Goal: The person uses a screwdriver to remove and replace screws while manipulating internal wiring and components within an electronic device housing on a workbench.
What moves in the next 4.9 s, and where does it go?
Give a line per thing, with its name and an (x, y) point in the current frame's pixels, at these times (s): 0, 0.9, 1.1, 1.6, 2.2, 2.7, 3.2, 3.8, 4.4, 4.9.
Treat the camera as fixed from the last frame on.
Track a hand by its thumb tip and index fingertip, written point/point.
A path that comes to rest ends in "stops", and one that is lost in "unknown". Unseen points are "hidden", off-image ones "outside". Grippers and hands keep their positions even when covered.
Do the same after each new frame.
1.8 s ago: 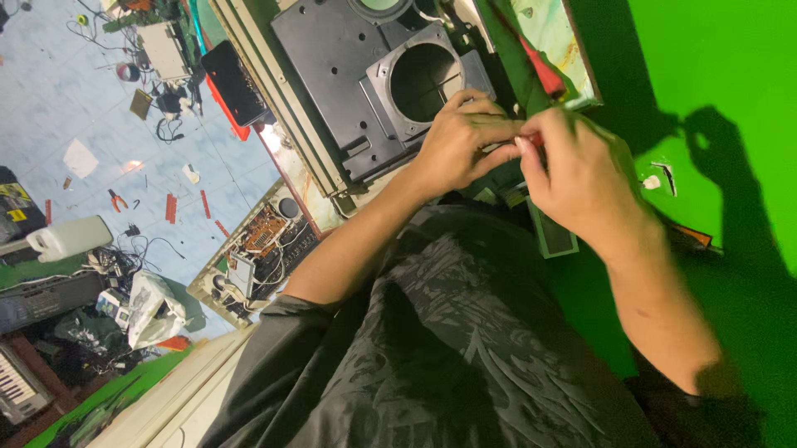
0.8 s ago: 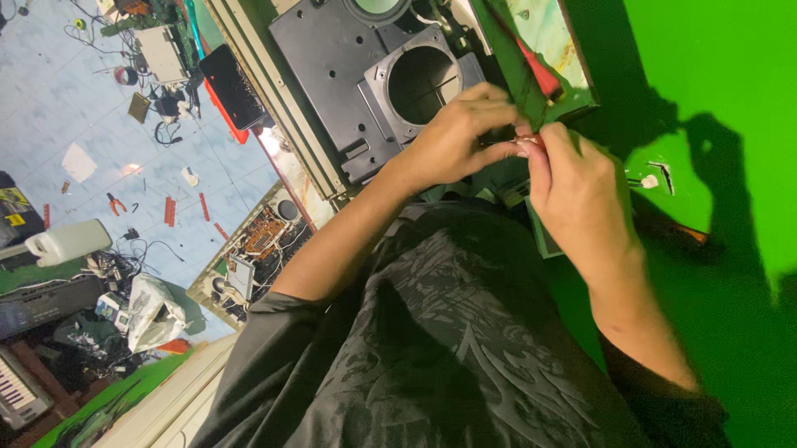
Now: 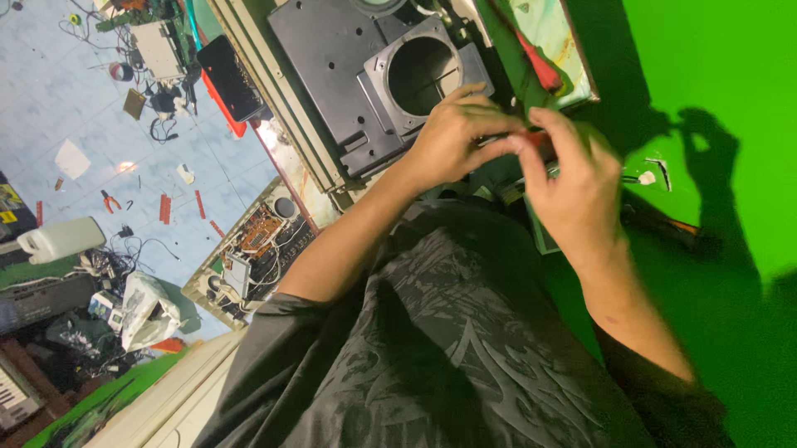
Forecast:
orange-handled screwdriver: (533, 139) (527, 147) (527, 147) (508, 132) (512, 131) (513, 127) (506, 130) (528, 129) (580, 132) (576, 141)
left hand: (514, 151)/(519, 129) (518, 156)/(529, 134) (518, 160)/(523, 137) (508, 149)/(508, 124) (511, 147)/(521, 127) (511, 143)/(518, 122) (509, 144)/(514, 118) (456, 144)/(485, 101) (477, 141)/(477, 134) (480, 145)/(477, 136)
right hand: (518, 139)/(530, 115) (525, 152)/(539, 116) (526, 146)/(530, 133) (501, 137)/(509, 125) (521, 146)/(511, 102) (500, 140)/(529, 102) (511, 134)/(503, 108) (537, 128)/(536, 105) (590, 137)/(596, 116) (577, 141)/(602, 110)

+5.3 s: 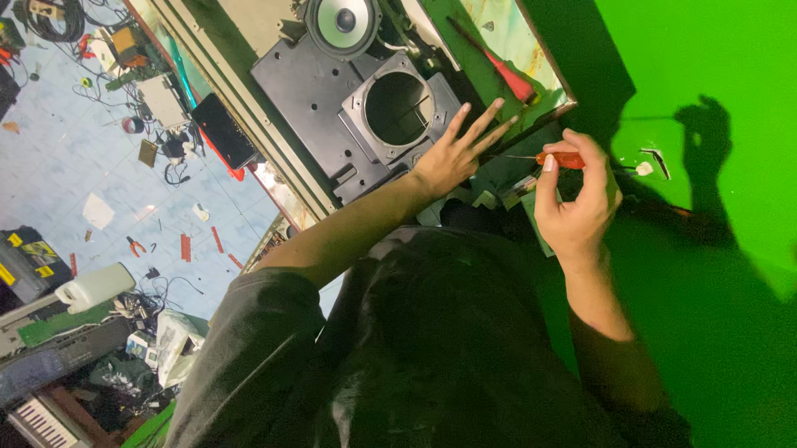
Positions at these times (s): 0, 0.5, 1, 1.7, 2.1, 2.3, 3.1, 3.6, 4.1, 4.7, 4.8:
orange-handled screwdriver: (548, 159) (546, 152) (550, 151) (554, 158) (557, 158) (552, 156) (523, 137) (523, 132) (532, 131) stops
left hand: (464, 163)/(456, 156) (468, 164)/(481, 144) (465, 163)/(464, 153) (460, 161)/(457, 156) (453, 155)/(470, 142) (437, 169)/(444, 129) (448, 204)/(439, 171) (448, 205)/(444, 169) (445, 202)/(443, 168) stops
right hand: (553, 157)/(568, 132) (549, 153)/(563, 129) (553, 151)/(566, 129) (560, 156)/(574, 137) (563, 157)/(581, 133) (559, 151)/(575, 134) (533, 130)/(544, 116) (532, 123)/(543, 112) (541, 123)/(556, 115) stops

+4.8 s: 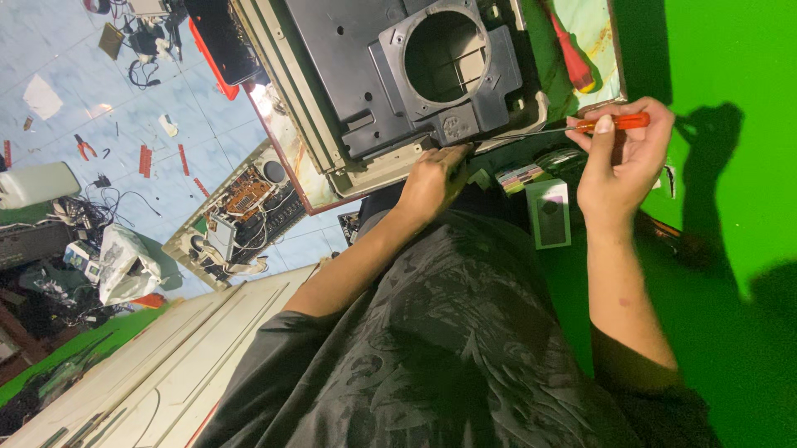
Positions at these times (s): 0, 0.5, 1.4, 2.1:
orange-handled screwdriver: (588, 126) (584, 135) (581, 146) (424, 144)
left hand: (466, 171)/(469, 143) (462, 169)/(468, 147) (456, 170)/(458, 153) (357, 152)/(365, 148)
right hand: (605, 116)/(623, 112) (599, 128)/(619, 122) (600, 137)/(621, 133) (389, 135)/(387, 116)

